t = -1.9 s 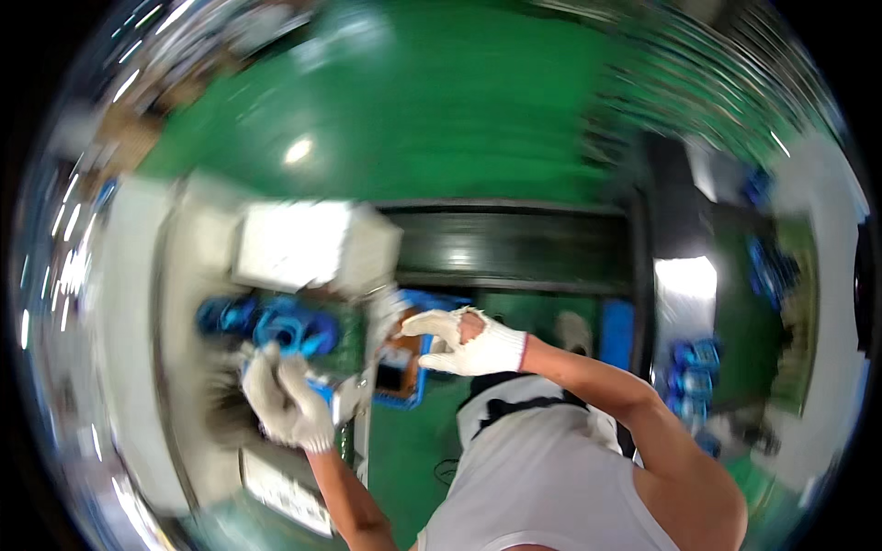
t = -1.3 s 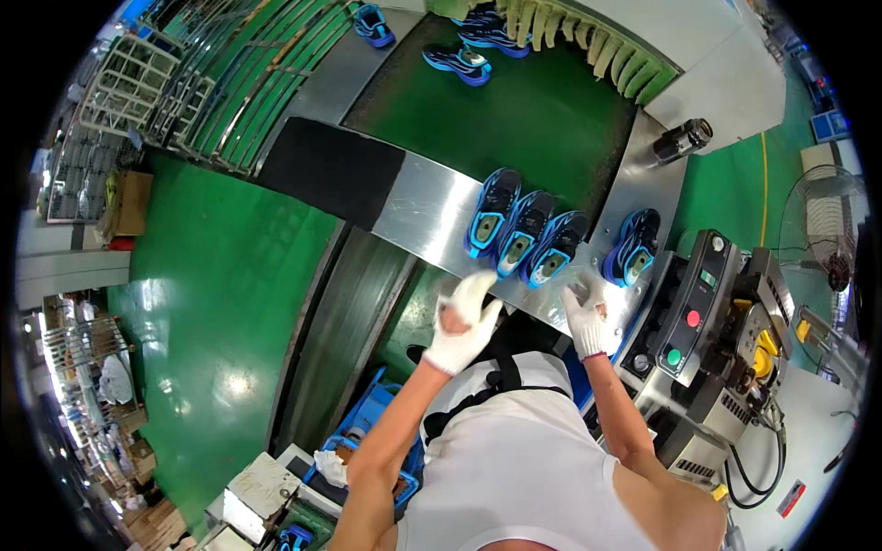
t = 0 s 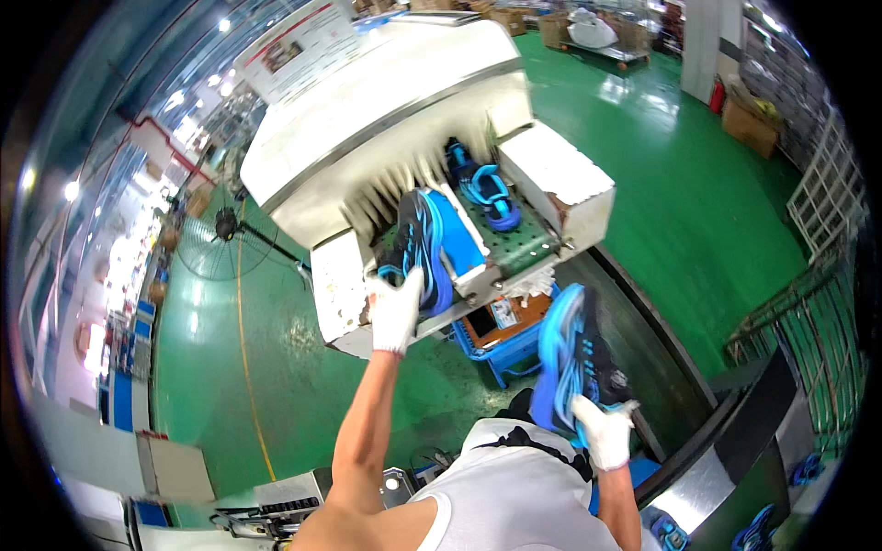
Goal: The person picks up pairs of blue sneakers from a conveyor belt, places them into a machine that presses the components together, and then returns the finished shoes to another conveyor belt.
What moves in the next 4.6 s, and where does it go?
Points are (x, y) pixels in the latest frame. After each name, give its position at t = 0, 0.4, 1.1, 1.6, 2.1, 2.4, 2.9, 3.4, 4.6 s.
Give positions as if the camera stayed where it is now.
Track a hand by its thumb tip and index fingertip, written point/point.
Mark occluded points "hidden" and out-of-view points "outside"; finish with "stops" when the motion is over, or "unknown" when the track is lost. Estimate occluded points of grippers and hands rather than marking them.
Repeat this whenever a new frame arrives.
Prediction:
blue and black sneaker: (667, 532) (667, 532) (667, 532) (667, 532) (681, 538) (677, 547) stops
blue and black sneaker: (418, 252) (379, 218) hidden hidden hidden hidden hidden hidden hidden
blue and black sneaker: (572, 361) (402, 261) (399, 266) hidden hidden hidden hidden hidden hidden
blue and black sneaker: (759, 528) (759, 528) (759, 528) (759, 528) (759, 528) (759, 528) (754, 525) outside outside
left hand: (419, 273)/(386, 277) (377, 210)/(370, 216) (362, 224)/(353, 207) (628, 486)/(642, 477) (686, 531)/(703, 533) (707, 541)/(709, 535) (759, 528)/(763, 524) outside outside
right hand: (575, 407)/(593, 383) (405, 287)/(420, 262) (548, 361)/(565, 341) (614, 536)/(612, 537) outside (511, 523)/(503, 520) (519, 510)/(504, 508) outside outside

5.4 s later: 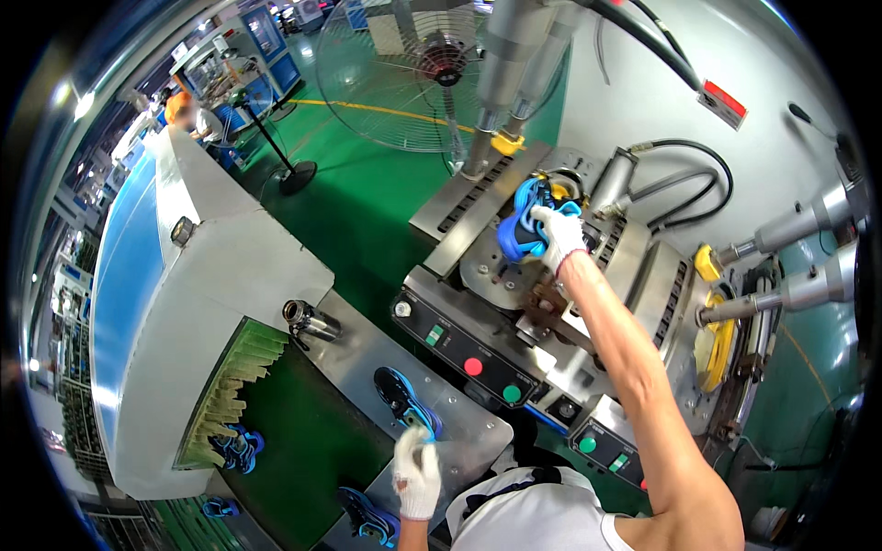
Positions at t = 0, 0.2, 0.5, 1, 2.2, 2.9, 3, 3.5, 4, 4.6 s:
blue and black sneaker: (535, 220) (546, 234) (551, 235) (567, 241) (594, 187) (537, 205) stops
blue and black sneaker: (245, 449) (245, 449) (245, 449) (245, 449) (245, 449) (245, 449) (245, 449) (251, 451) (314, 470) (645, 519)
left hand: (430, 448)/(417, 432) (417, 470)/(406, 459) (399, 450)/(385, 441) (416, 468)/(402, 461) (426, 499)/(413, 493) (371, 517)/(368, 507) (380, 520)/(375, 508) (256, 446)/(241, 446) (321, 476)/(315, 470) (657, 441)/(664, 407)
right hand: (536, 210)/(544, 206) (537, 223)/(544, 215) (552, 181)/(572, 185) (576, 189)/(580, 188) (577, 164)/(585, 167) (542, 399)/(544, 355) (543, 407)/(547, 365) (558, 513)/(576, 489) (407, 524)/(426, 487) (624, 532)/(630, 512)

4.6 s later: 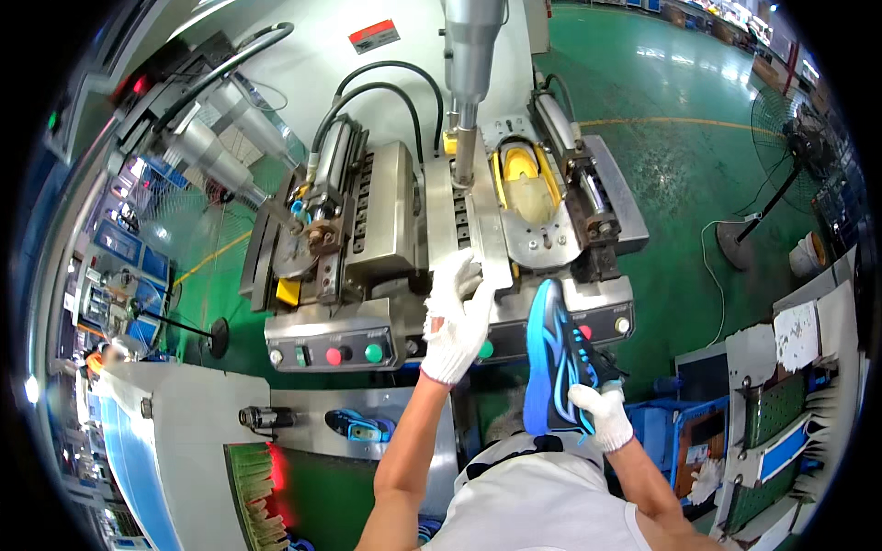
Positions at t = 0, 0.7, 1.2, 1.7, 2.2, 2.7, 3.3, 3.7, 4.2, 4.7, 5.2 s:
blue and black sneaker: (360, 426) (360, 426) (360, 426) (354, 425) (358, 547) outside outside stops
blue and black sneaker: (562, 361) (527, 185) (454, 232) stops
blue and black sneaker: outside outside outside outside outside outside outside (333, 539) (363, 479) (413, 401) (445, 372)
left hand: (489, 287)/(467, 256) (462, 421)/(443, 409) (386, 450)/(361, 464) (370, 423)/(356, 425) (376, 550)/outside outside (306, 549)/outside (319, 547)/(324, 545) (329, 467)/(345, 463) (408, 373)/(388, 362) (379, 455)/(366, 451)
right hand: (573, 390)/(569, 368) (523, 190)/(536, 189) (506, 226)/(524, 186) (508, 370)/(490, 327) (475, 416)/(459, 391) (553, 387)/(555, 363) (482, 439)/(479, 412) (466, 476)/(460, 449) (392, 500)/(375, 458) (453, 383)/(446, 370) (479, 384)/(477, 362)

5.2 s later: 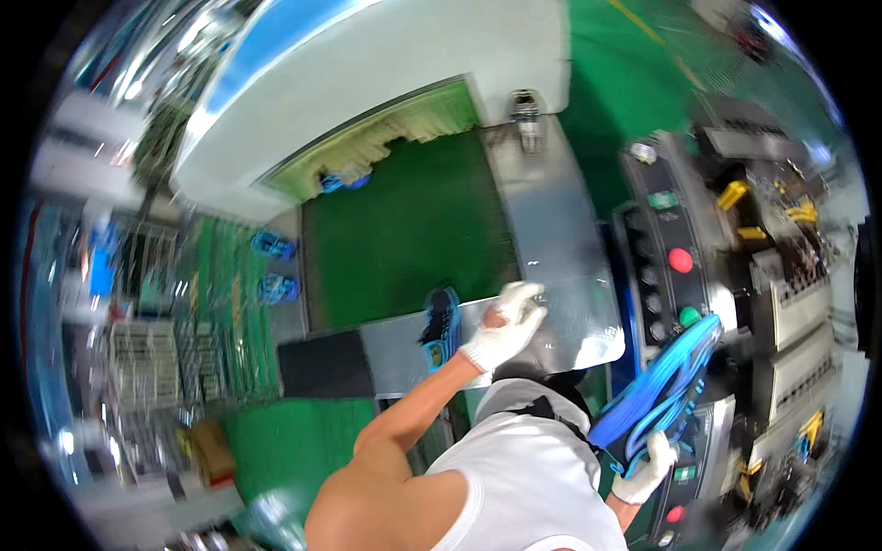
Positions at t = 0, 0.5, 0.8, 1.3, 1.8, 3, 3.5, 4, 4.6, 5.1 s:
blue and black sneaker: (441, 326) (441, 326) (441, 326) (441, 326) (441, 326) (441, 326) (441, 326) (441, 326) (447, 316) (476, 303)
blue and black sneaker: (797, 202) (797, 202) (797, 202) (797, 202) (797, 202) (677, 190) (487, 328) (495, 310) (501, 324) (508, 333)
blue and black sneaker: (659, 393) (693, 390) (728, 402) (738, 409) (766, 393) (792, 216) (751, 202) (767, 203) (761, 169) (761, 169)
left hand: (541, 314)/(539, 293) (562, 302)/(564, 285) (580, 317)/(582, 295) (598, 317)/(604, 294) (711, 243)/(724, 222) (650, 212)/(631, 170) (493, 350)/(463, 340) (502, 337)/(473, 327) (465, 344)/(438, 323) (469, 327)/(463, 298)
right hand: (652, 441)/(666, 424) (657, 428)/(672, 405) (684, 432)/(702, 400) (693, 439)/(704, 411) (716, 432)/(731, 406) (781, 236)/(780, 231) (757, 187)/(753, 185) (763, 177)/(769, 185) (615, 335)/(621, 315) (503, 348)/(518, 355)

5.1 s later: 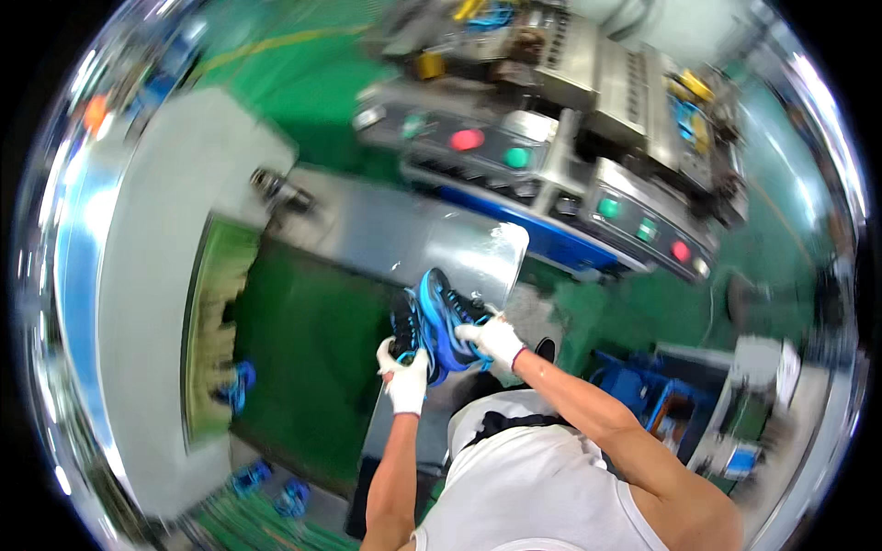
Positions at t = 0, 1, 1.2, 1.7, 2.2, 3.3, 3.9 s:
blue and black sneaker: (408, 331) (768, 429) stops
blue and black sneaker: (452, 320) (720, 488) (741, 488) stops
blue and black sneaker: (688, 120) (688, 120) (688, 120) (688, 120) (688, 120) (688, 120) (656, 106)
blue and black sneaker: (236, 387) (236, 387) (236, 387) (236, 387) (234, 414) (702, 269) (727, 272)
left hand: (425, 350)/(397, 339) (759, 442)/(771, 420) (722, 433)/(733, 414) (286, 389)/(275, 387) (233, 414)/(224, 418) (673, 151)/(659, 115) (658, 104)/(633, 97)
right hand: (462, 332)/(477, 323) (730, 485)/(720, 499) (749, 467)/(751, 479) (580, 330)/(585, 310) (613, 332)/(616, 319) (690, 316)/(684, 302) (720, 314)/(713, 313)

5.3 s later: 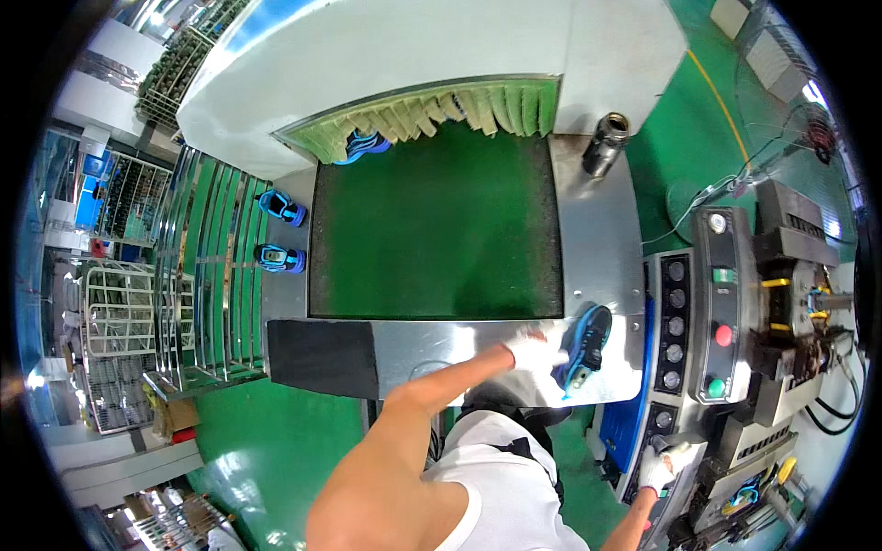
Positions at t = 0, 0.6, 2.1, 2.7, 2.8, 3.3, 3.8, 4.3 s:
blue and black sneaker: (812, 311) (812, 311) (812, 311) (812, 311) (812, 311) (782, 305) (790, 291) (525, 336)
blue and black sneaker: hidden (459, 119) (686, 440) (718, 472) (720, 472) (699, 488) (789, 360) (770, 298)
left hand: (559, 354)/(558, 321) (466, 100)/(458, 94) (752, 337)/(780, 319) (776, 321)/(792, 310) (775, 316)/(789, 296) (782, 305)/(788, 278) (758, 291)/(765, 244) (509, 350)/(482, 331)
right hand: (653, 450)/(689, 442) (553, 547)/outside (680, 479)/(688, 439) (696, 508)/(709, 481) (697, 511)/(711, 483) (689, 508)/(692, 500) (786, 382)/(787, 373) (772, 275)/(770, 281)

